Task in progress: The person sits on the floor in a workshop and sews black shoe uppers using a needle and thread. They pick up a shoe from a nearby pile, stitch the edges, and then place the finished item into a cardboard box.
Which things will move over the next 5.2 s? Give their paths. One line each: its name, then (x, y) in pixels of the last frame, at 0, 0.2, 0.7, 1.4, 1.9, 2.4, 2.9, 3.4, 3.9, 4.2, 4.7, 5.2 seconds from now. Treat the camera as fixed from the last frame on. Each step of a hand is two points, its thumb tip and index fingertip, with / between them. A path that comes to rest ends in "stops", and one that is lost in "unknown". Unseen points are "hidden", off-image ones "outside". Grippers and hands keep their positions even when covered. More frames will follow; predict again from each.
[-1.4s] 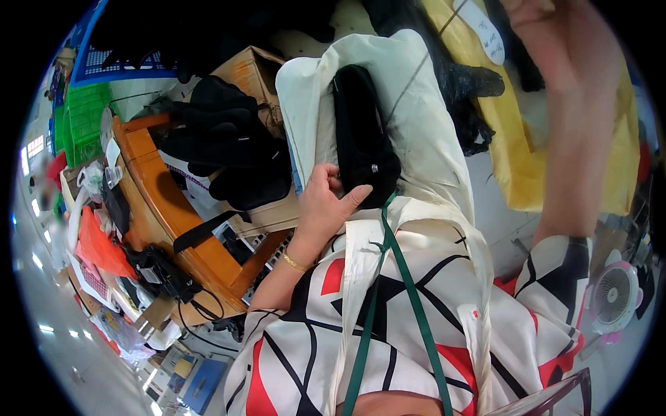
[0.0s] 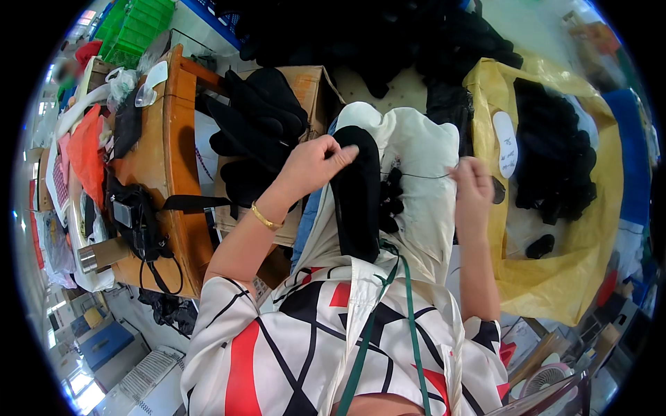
sewing needle with black thread: (447, 175) (396, 154) (379, 150) (392, 171) (406, 172) (419, 161) (407, 177) (391, 197) (381, 204) (378, 215) (371, 192) (365, 172)
left hand: (351, 155)/(337, 154) (353, 171)/(348, 163) (352, 175)/(348, 162) (359, 156)/(354, 162) (358, 154)/(350, 163) (364, 155)/(352, 164) (367, 158)/(353, 164) (361, 173)/(366, 161) (363, 165)/(358, 161) (360, 165)/(355, 157) (376, 155)/(358, 153) (351, 155)/(342, 160)
right hand: (463, 165)/(461, 160) (379, 164)/(385, 151) (369, 175)/(370, 163) (372, 191)/(384, 192) (402, 179)/(411, 181) (414, 157)/(422, 162) (400, 189)/(405, 212) (413, 172)/(406, 192) (390, 191)/(386, 210) (379, 214)/(379, 218) (384, 238)/(384, 218) (366, 186)/(362, 187)

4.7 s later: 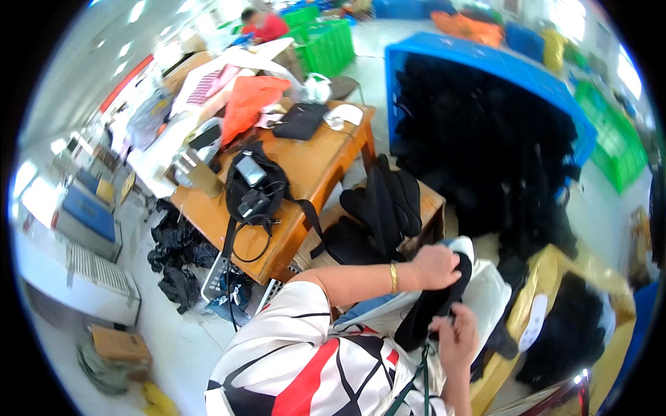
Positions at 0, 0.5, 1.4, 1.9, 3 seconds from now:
sewing needle with black thread: (448, 293) (447, 281) (440, 279) (442, 281) (447, 266)
left hand: (458, 274)/(447, 268) (442, 267)/(435, 267) stops
right hand: (444, 322)/(453, 308) (443, 290)/(439, 290) (437, 289)/(435, 288) (440, 286)/(445, 286) (445, 275)/(448, 278)

